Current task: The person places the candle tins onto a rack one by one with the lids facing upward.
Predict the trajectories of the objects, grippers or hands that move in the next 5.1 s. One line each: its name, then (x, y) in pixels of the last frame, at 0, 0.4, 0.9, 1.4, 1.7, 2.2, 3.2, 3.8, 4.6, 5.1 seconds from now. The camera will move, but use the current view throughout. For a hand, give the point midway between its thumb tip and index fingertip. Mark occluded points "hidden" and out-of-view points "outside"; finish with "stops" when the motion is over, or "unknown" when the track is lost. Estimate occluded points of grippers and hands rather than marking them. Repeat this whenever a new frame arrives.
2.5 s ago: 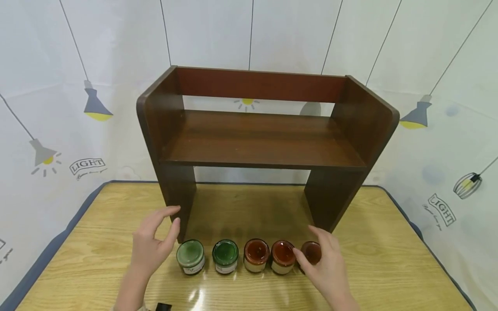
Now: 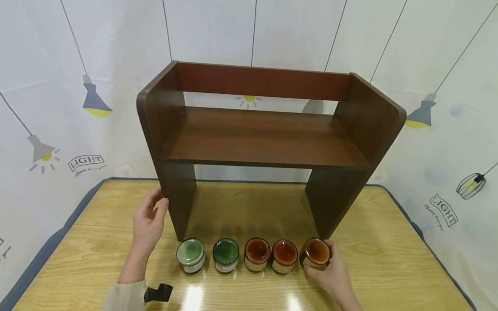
amber candle jar with black lid: (315, 254) (320, 248) (326, 241) (326, 234) (323, 226) (313, 211) (279, 168) (260, 151) (234, 130) (213, 126)
right hand: (310, 249) (313, 243) (319, 236) (318, 229) (315, 221) (306, 208) (279, 168) (263, 152) (242, 131) (222, 122)

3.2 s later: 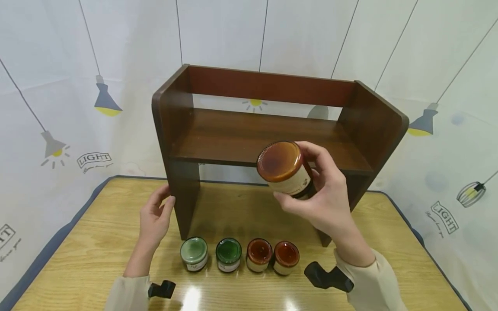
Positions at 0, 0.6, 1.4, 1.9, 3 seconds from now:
amber candle jar with black lid: (286, 169) (268, 152) (244, 132) (225, 128) (206, 128)
right hand: (285, 170) (270, 154) (250, 134) (231, 124) (205, 121)

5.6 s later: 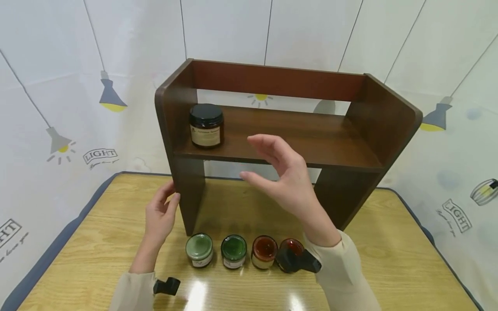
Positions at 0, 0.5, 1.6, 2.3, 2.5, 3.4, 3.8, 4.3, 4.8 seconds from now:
amber candle jar with black lid: (291, 251) (291, 251) (291, 251) (291, 251) (291, 251) (293, 254) (292, 254) (296, 250) (306, 242)
right hand: (248, 159) (266, 186) (290, 224) (295, 239) (293, 245) (287, 251) (286, 251) (290, 247) (299, 237)

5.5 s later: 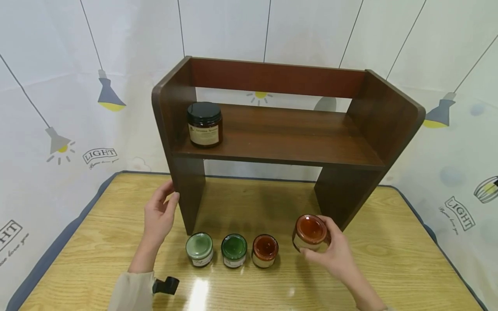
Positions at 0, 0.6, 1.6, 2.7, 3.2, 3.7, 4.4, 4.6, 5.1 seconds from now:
amber candle jar with black lid: (310, 233) (308, 227) (299, 208) (289, 174) (287, 160) (287, 147) (287, 132) (286, 130) (276, 124)
right hand: (303, 229) (301, 223) (292, 204) (283, 175) (283, 161) (287, 149) (288, 135) (286, 133) (277, 125)

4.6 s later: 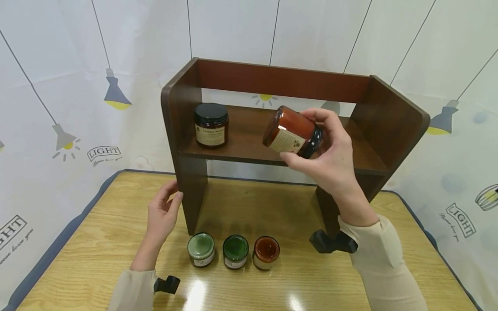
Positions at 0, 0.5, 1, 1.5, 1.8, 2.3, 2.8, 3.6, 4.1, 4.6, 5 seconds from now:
amber candle jar with black lid: (293, 133) (283, 127) (269, 128) (260, 125) (258, 127) (254, 128) stops
right hand: (292, 136) (283, 128) (273, 125) (259, 121) (255, 122) (251, 122) (252, 124) (257, 121) (270, 133) (275, 149) (279, 168)

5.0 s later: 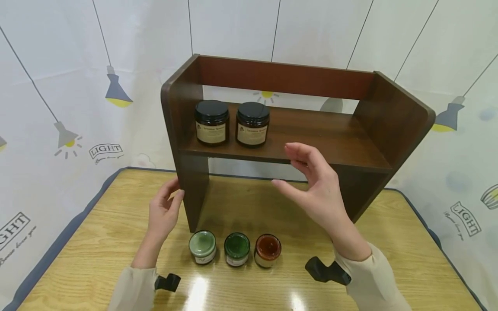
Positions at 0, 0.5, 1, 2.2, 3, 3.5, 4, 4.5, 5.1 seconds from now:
amber candle jar with black lid: (268, 250) (268, 250) (268, 250) (268, 250) (267, 249) (268, 249) (277, 239) (284, 231) (297, 223)
right hand: (280, 166) (281, 193) (276, 213) (269, 239) (264, 246) (264, 246) (272, 236) (278, 228) (290, 219)

